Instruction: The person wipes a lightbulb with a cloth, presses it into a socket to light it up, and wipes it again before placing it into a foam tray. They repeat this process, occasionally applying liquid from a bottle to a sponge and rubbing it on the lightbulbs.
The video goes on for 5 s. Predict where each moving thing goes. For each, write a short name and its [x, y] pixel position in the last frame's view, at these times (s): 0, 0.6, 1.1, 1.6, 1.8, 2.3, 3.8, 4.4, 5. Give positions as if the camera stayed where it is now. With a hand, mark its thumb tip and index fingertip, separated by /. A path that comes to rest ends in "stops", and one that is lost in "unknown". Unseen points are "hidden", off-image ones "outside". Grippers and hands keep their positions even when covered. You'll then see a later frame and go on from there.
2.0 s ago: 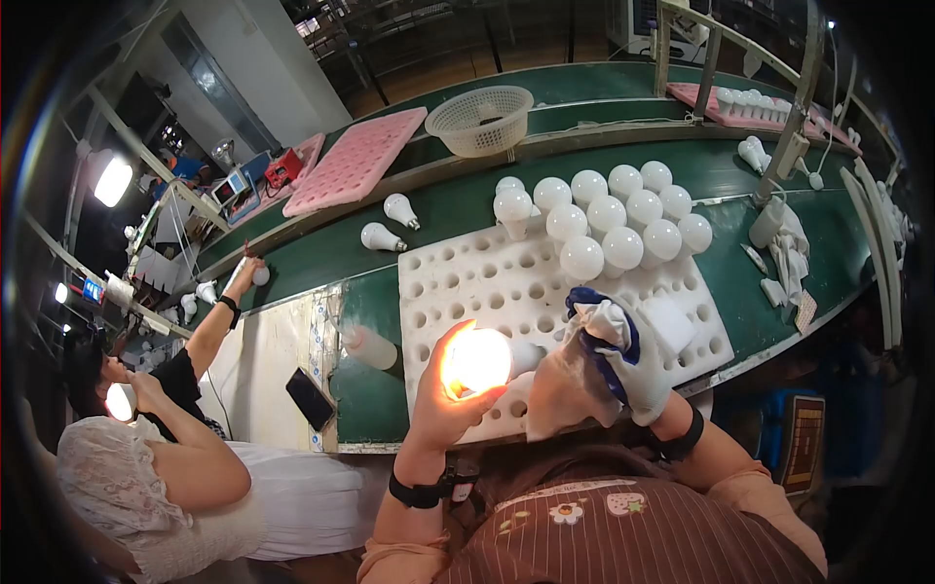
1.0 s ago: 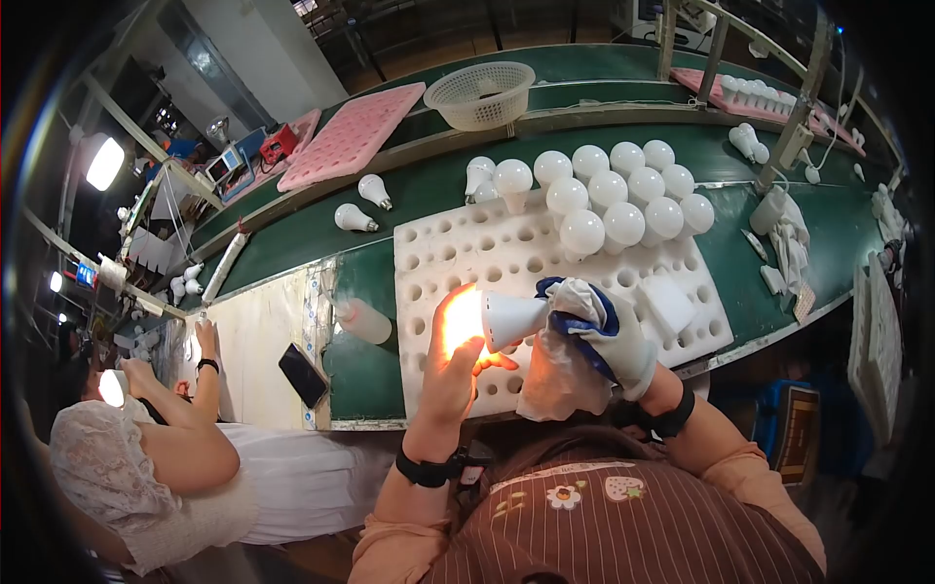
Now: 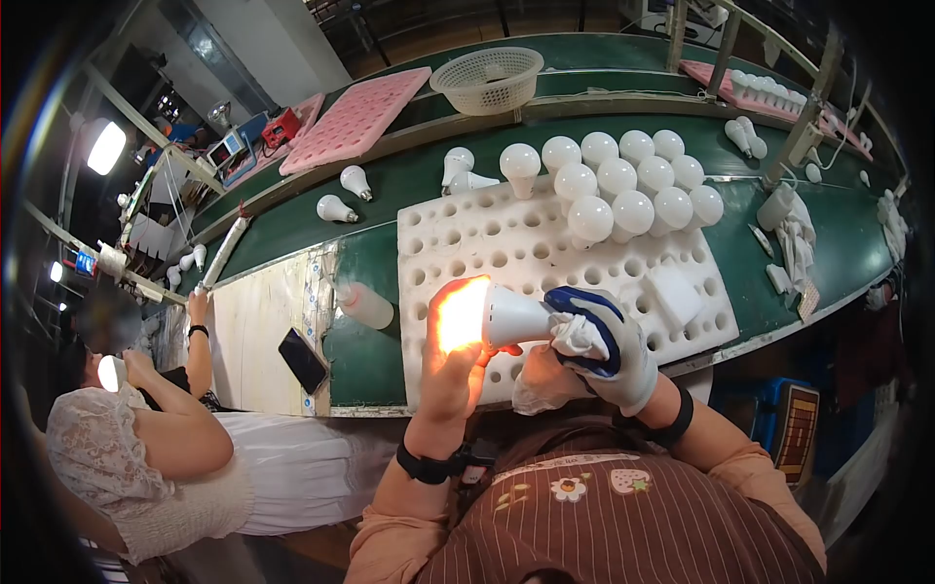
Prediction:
white LED lightbulb: [491, 317] [484, 326] [488, 322] [489, 327] [491, 323] [551, 332] [574, 332] [574, 351] [575, 345]
white wiping cloth: [561, 358] [555, 373] [558, 370] [556, 374] [559, 367] hidden [554, 261] stops
left hand: [474, 337]/[469, 278] [472, 341]/[482, 284] [483, 344]/[480, 285] [482, 342]/[474, 281] [499, 353]/[480, 281] [529, 367]/[507, 279] [547, 332]/[561, 313] [550, 336]/[556, 312] [550, 328]/[552, 307]
right hand: [555, 351]/[558, 297] [554, 373]/[550, 324] [558, 363]/[558, 313] [551, 372]/[554, 323] [565, 354]/[557, 309] [523, 290]/[520, 239] [573, 273]/[549, 261] [558, 302]/[544, 274] [552, 299]/[543, 272]

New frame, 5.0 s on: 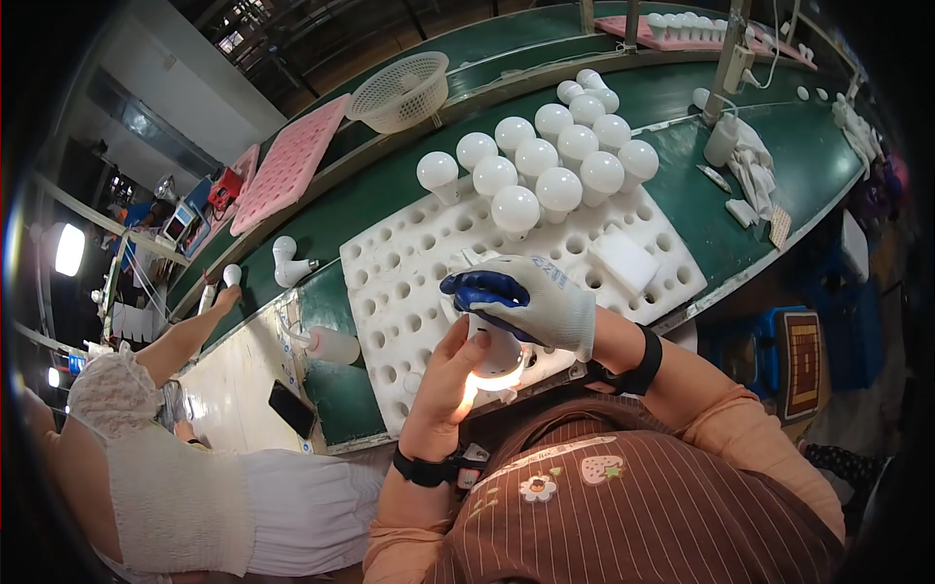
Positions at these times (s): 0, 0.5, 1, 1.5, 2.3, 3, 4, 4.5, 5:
white LED lightbulb: [495, 353] [431, 332] [407, 308] [293, 224] stops
white LED lightbulb: [438, 174] [438, 174] [438, 174] [438, 174] [405, 214] [393, 351] [529, 308] [537, 308] [536, 297]
white wiping cloth: [465, 269] [498, 328] [494, 372] [507, 326] [534, 300] [475, 316] [456, 304] stops
left hand: [483, 335]/[491, 309] [410, 353]/[447, 308] [478, 314]/[419, 270] [396, 212]/[369, 216] [406, 208]/[378, 185] [366, 368]/[347, 297] [541, 334]/[518, 285] [549, 334]/[520, 289] [473, 340]/[440, 315]
right hand: [473, 308]/[461, 282] [476, 274]/[468, 239] [487, 349]/[466, 315] [528, 315]/[524, 289] [561, 276]/[553, 250] [455, 297]/[449, 260] [576, 314]/[560, 275] [573, 330]/[557, 289] [630, 263]/[613, 239]

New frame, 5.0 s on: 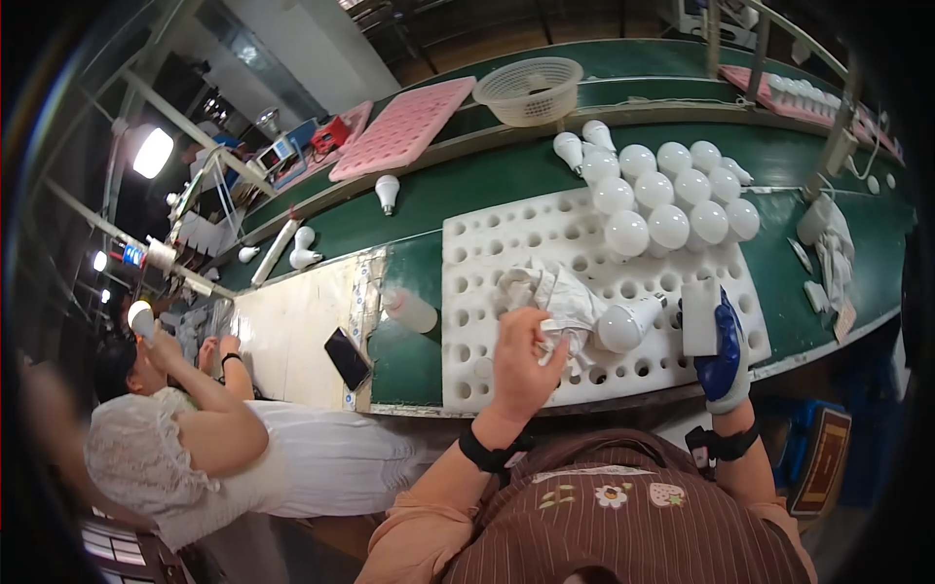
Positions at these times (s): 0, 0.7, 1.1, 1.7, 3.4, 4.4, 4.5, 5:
white sponge block: [700, 318] [684, 315] [689, 317] [692, 317] [684, 323] [652, 324] [672, 315] [657, 317]
translucent squeeze bottle: [411, 311] [406, 302] [459, 317] [622, 363] [406, 302] stops
left hand: [560, 343]/[538, 310] [421, 308]/[398, 290] [462, 333]/[447, 289] [630, 377]/[629, 338] [557, 360]/[537, 309] [629, 358]/[618, 305] [626, 357]/[618, 302] [628, 328]/[620, 320]
right hand: [716, 313]/[706, 286] [701, 313]/[682, 294] [687, 330]/[687, 297] [681, 337]/[691, 303] [678, 331]/[670, 304] [659, 353]/[659, 316] [672, 343]/[673, 306] [674, 344]/[674, 305]

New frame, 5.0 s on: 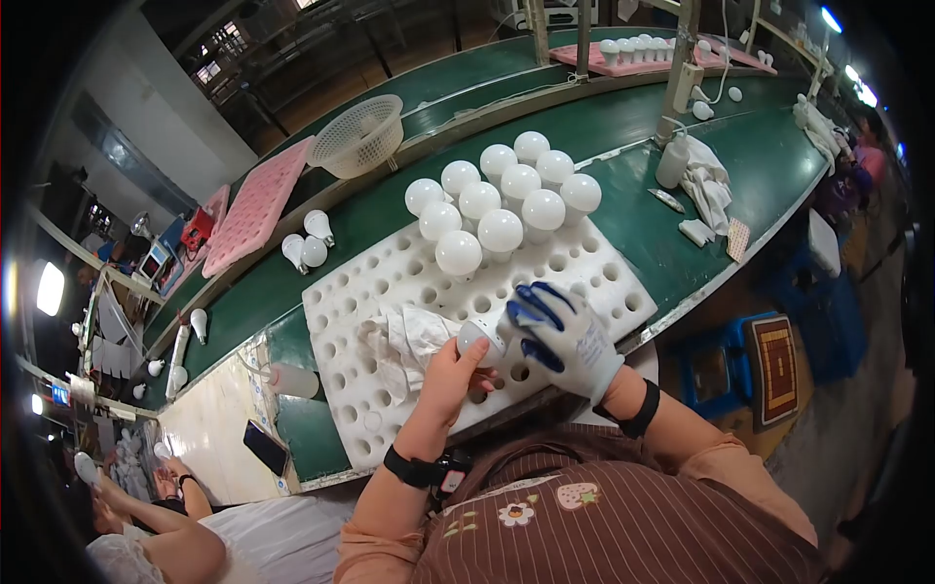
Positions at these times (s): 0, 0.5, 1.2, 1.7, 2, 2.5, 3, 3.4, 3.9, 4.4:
white LED lightbulb: [482, 340] [449, 342] [436, 365] [456, 365] [465, 347] stops
white LED lightbulb: hidden [161, 398] [161, 398] [161, 398] [161, 398] [339, 359] [414, 349] [549, 333] [553, 343] [554, 341]
white sponge block: [507, 324] [508, 284] hidden hidden hidden hidden hidden hidden hidden hidden
left hand: [485, 343]/[481, 336] [409, 344]/[455, 337] [434, 366]/[427, 353] [453, 384]/[434, 362] [472, 375]/[433, 338] [375, 362]/[337, 351] [407, 375]/[414, 339] [504, 344]/[525, 344] [524, 344]/[530, 347] [522, 342]/[532, 347]
right hand: [535, 342]/[519, 307] [520, 295]/[508, 272] [478, 371]/[451, 344] [513, 315]/[494, 285] [528, 300]/[512, 270] [538, 311]/[523, 278] [558, 297]/[552, 264] [602, 313]/[600, 273] [568, 352]/[556, 327] [566, 343]/[555, 318]

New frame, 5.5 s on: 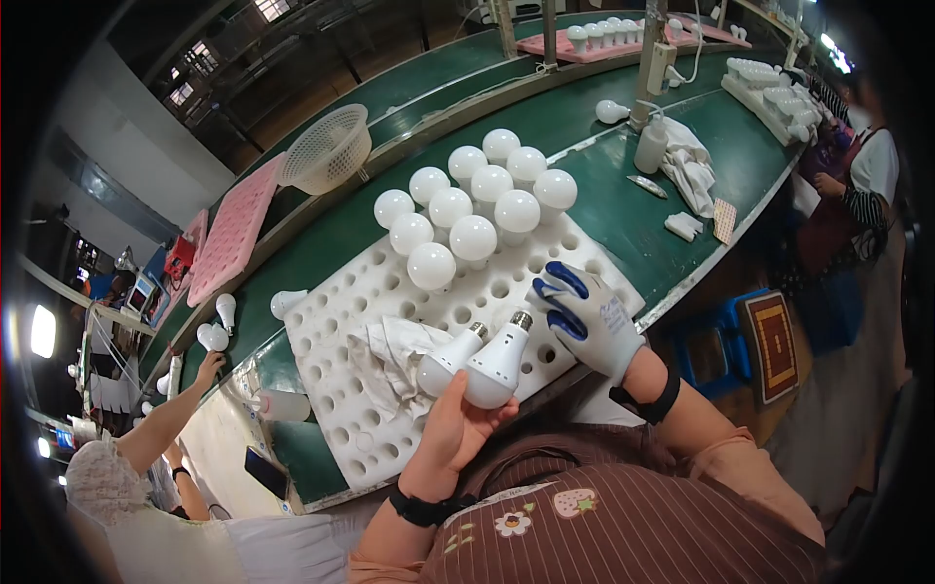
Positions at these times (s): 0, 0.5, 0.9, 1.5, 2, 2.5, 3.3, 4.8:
white LED lightbulb: [497, 365] [357, 424] [317, 437] [318, 396] [316, 364] [312, 354] [299, 327] [294, 335]
white wiping cloth: [392, 362] [392, 362] [392, 362] [331, 395] [401, 339] [369, 289] [379, 267] [442, 360]
white sponge block: [536, 299] [498, 234] [504, 242] [514, 254] stops
left hand: [456, 366]/[493, 361] [330, 442]/[359, 418] [305, 456]/[307, 436] [310, 391]/[323, 377] [333, 349]/[329, 328] [306, 346]/[327, 324] [345, 322]/[339, 293] [354, 342]/[301, 303]
right hand: [553, 324]/[538, 290] [497, 253]/[516, 233] [425, 306]/[423, 258] [336, 376]/[301, 349] [343, 296]/[347, 288] [347, 269]/[334, 269] [355, 266]/[338, 257] [443, 374]/[416, 345]

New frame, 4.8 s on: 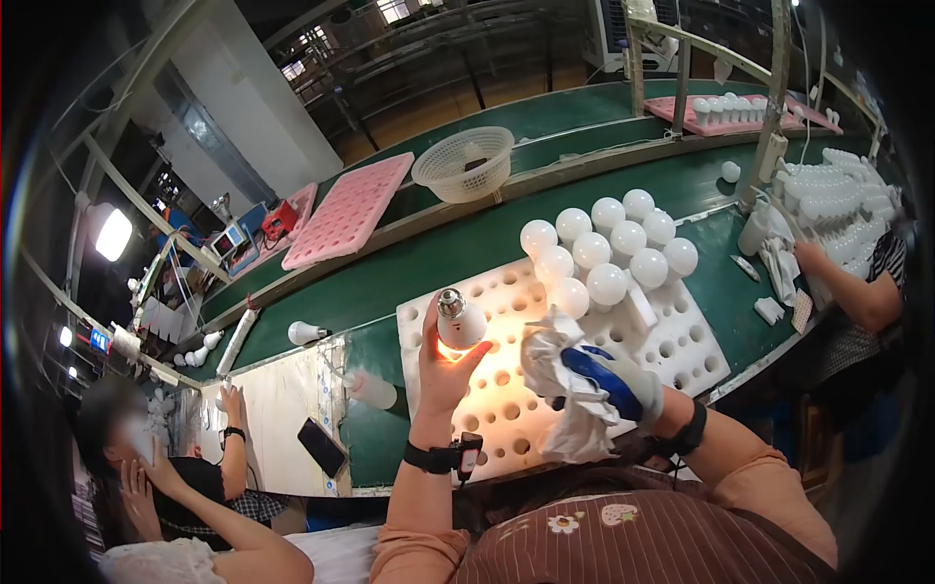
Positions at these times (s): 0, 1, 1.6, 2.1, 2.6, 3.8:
white LED lightbulb: [565, 345] [565, 345] [565, 345] [537, 355] [533, 367] [434, 317]
white LED lightbulb: [459, 324] [444, 290] [355, 326] [355, 326] [355, 326] hidden
white wiping cloth: [567, 383] [632, 383] [635, 381] [650, 354] [584, 319] [598, 386]
left hand: [494, 347]/[450, 298] [463, 304]/[434, 284] [501, 321]/[482, 296] [533, 357]/[527, 332] [485, 363]/[552, 373] [405, 315]/[442, 318]
right hand: [573, 394]/[557, 362] [642, 380]/[639, 367] [650, 378]/[647, 367] [631, 378]/[625, 359] [582, 333]/[579, 305] [587, 374]/[582, 355]

